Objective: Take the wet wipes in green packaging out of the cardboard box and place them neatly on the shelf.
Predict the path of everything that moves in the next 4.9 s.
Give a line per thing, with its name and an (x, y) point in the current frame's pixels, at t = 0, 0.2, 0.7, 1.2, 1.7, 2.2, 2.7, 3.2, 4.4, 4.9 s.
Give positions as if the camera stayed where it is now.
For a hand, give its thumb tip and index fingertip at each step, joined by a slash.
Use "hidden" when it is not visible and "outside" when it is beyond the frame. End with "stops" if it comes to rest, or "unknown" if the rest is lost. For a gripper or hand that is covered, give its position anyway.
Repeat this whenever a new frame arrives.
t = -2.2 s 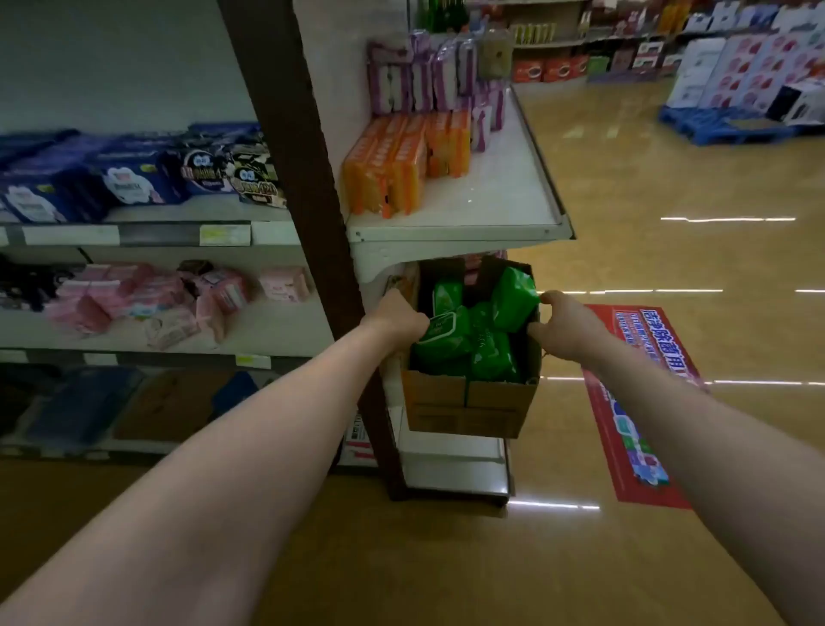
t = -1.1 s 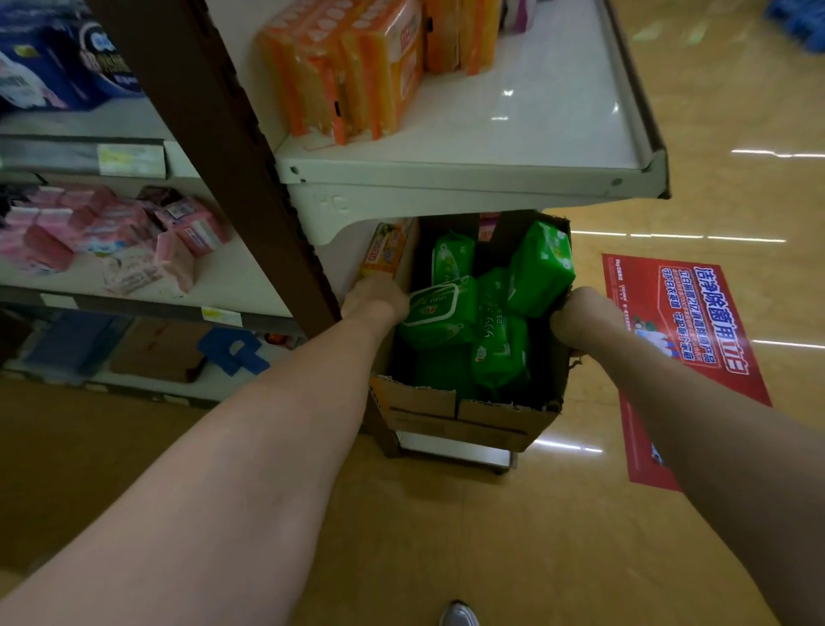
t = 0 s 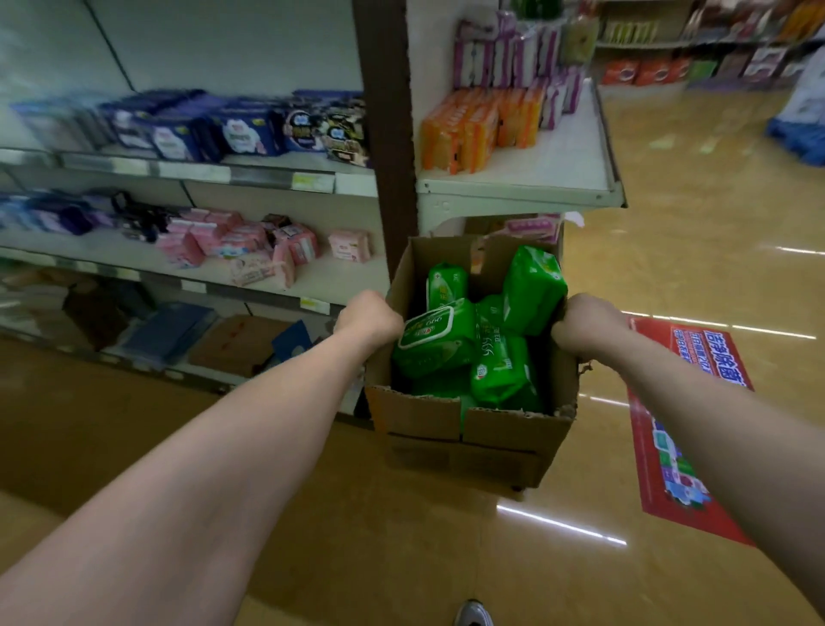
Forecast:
open cardboard box: (472, 361) (402, 373) (181, 333) (50, 253) outside outside outside outside outside outside
left hand: (389, 316)/(383, 323) (309, 323)/(302, 329) (62, 297)/(55, 308) outside outside outside outside outside outside outside
right hand: (563, 329)/(564, 333) (495, 325)/(497, 332) (285, 256)/(286, 259) (150, 193)/(143, 192) (26, 164)/(18, 162) outside outside outside outside outside

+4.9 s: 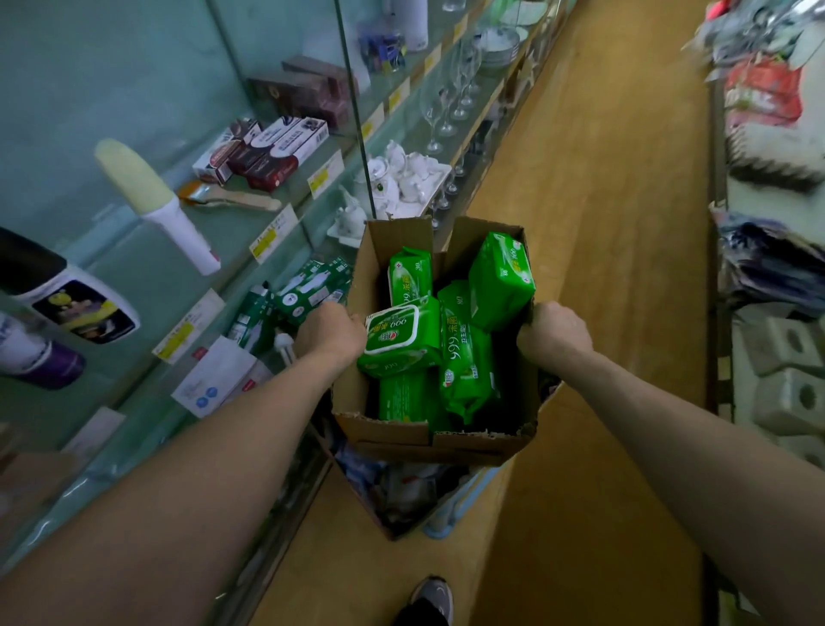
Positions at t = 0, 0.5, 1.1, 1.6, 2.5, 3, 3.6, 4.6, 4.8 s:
green wet wipes pack: (500, 280) (500, 280) (502, 277) (495, 267) (480, 237) (567, 210) (493, 287) (495, 291) (571, 234)
green wet wipes pack: (400, 337) (400, 337) (400, 337) (400, 337) (400, 337) (400, 337) (402, 336) (400, 334) (448, 273)
left hand: (351, 315)/(344, 335) (352, 320)/(343, 340) (466, 269)/(435, 234) (490, 259)/(478, 270) (488, 207)/(481, 224) (569, 184)/(567, 198) (410, 319)/(419, 298) (429, 332)/(407, 306) (474, 273)/(446, 254)
right hand: (536, 332)/(532, 339) (530, 339)/(528, 347) (509, 280)/(532, 270) (473, 272)/(516, 269) (523, 219)/(505, 253) (608, 192)/(615, 202) (497, 283)/(513, 287) (495, 294)/(514, 280) (587, 241)/(607, 212)

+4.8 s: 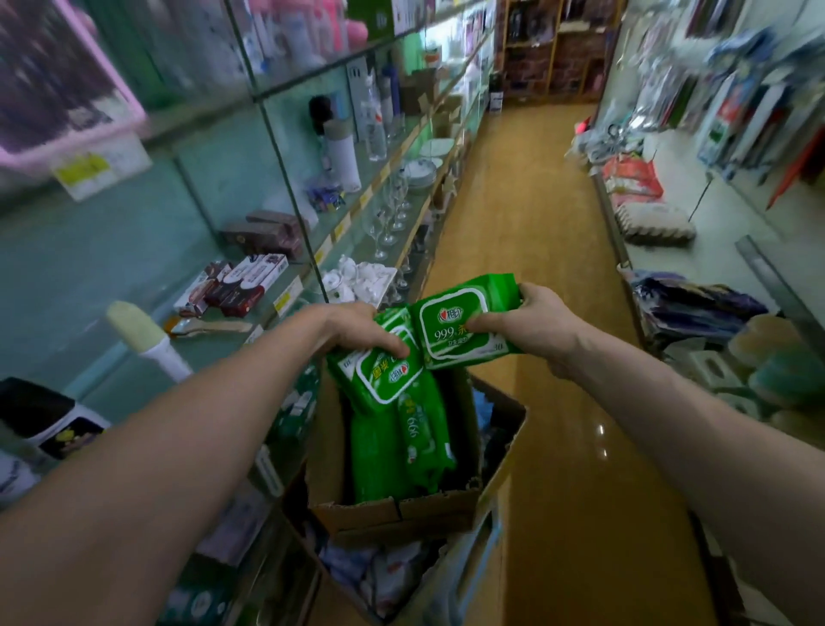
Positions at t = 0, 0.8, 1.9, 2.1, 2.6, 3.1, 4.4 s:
green wet wipes pack: (379, 363) outside hidden hidden hidden hidden hidden
left hand: (405, 359)/(386, 348) outside unknown

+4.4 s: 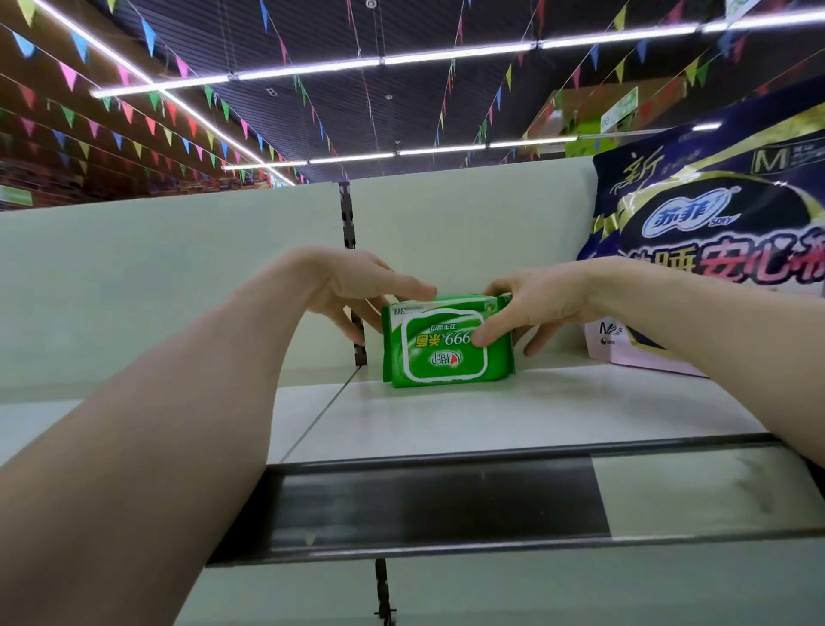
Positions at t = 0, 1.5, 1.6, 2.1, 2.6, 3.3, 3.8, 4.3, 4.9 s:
green wet wipes pack: (447, 342) (443, 342) (446, 342) (446, 342) (435, 342) (422, 364) (422, 364) (422, 364) hidden
left hand: (434, 303)/(412, 308) (420, 352)/(407, 336) (422, 353)/(409, 339) (402, 371)/(417, 350) (407, 364)/(410, 310) (421, 349)/(409, 284) (416, 345)/(401, 290) (201, 390)/(185, 359) unknown
right hand: (472, 345)/(475, 318) (471, 340)/(465, 304) (478, 343)/(468, 303) (461, 355)/(462, 316) (464, 355)/(451, 303) (442, 335)/(431, 276) (427, 336)/(415, 304) (234, 406)/(204, 373) unknown

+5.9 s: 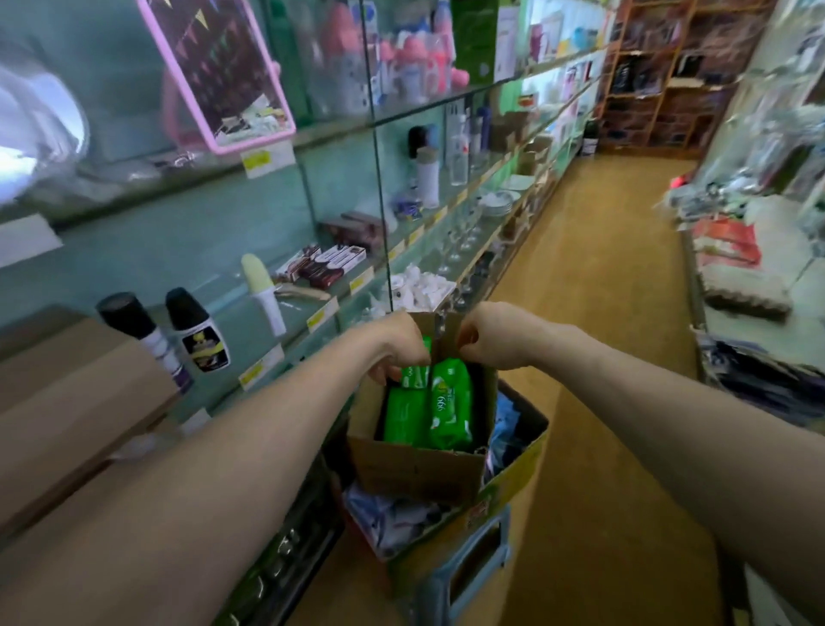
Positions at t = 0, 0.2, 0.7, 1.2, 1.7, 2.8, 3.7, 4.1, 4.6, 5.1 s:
green wet wipes pack: (416, 370) (416, 370) (414, 352) (416, 370) (431, 350) (432, 305) outside hidden hidden hidden
left hand: (423, 358)/(414, 353) (421, 355)/(414, 359) (419, 368)/(395, 359) (405, 364)/(404, 371) (422, 345)/(423, 359) (433, 309)/(441, 313) (786, 154)/(787, 153) outside unknown
right hand: (461, 349)/(460, 349) (466, 343)/(461, 348) (414, 344)/(412, 323) (404, 344)/(420, 330) (438, 344)/(440, 333) (430, 327)/(439, 322) outside unknown

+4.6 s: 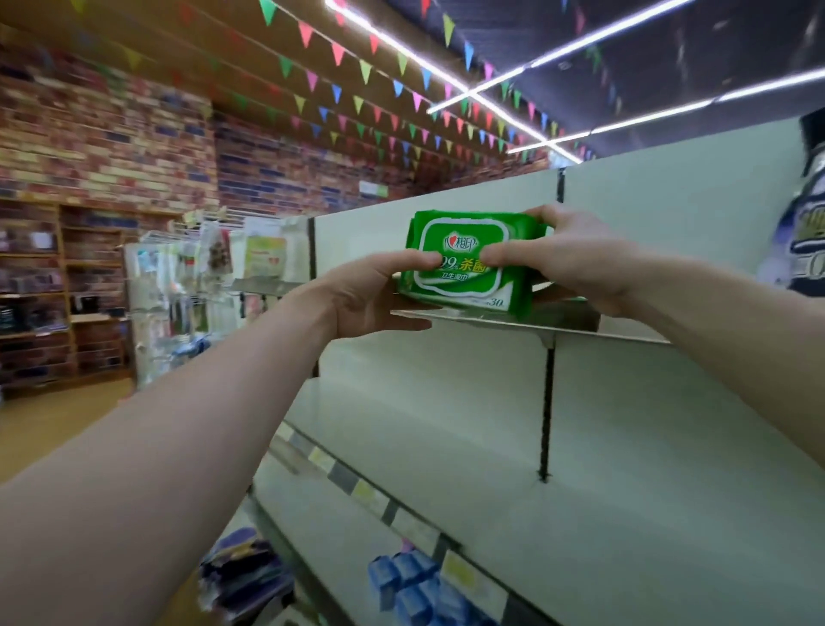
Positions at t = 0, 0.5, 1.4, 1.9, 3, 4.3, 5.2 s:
green wet wipes pack: (470, 263) (549, 225) (573, 274) (582, 275) (565, 279) hidden hidden
left hand: (445, 270)/(449, 266) (532, 234)/(540, 224) (553, 285)/(559, 272) (562, 290)/(569, 249) (516, 253)/(512, 230) unknown
right hand: (476, 258)/(500, 228) (563, 228)/(575, 206) (590, 276)/(600, 250) (595, 278)/(600, 248) (526, 254)/(522, 239) unknown

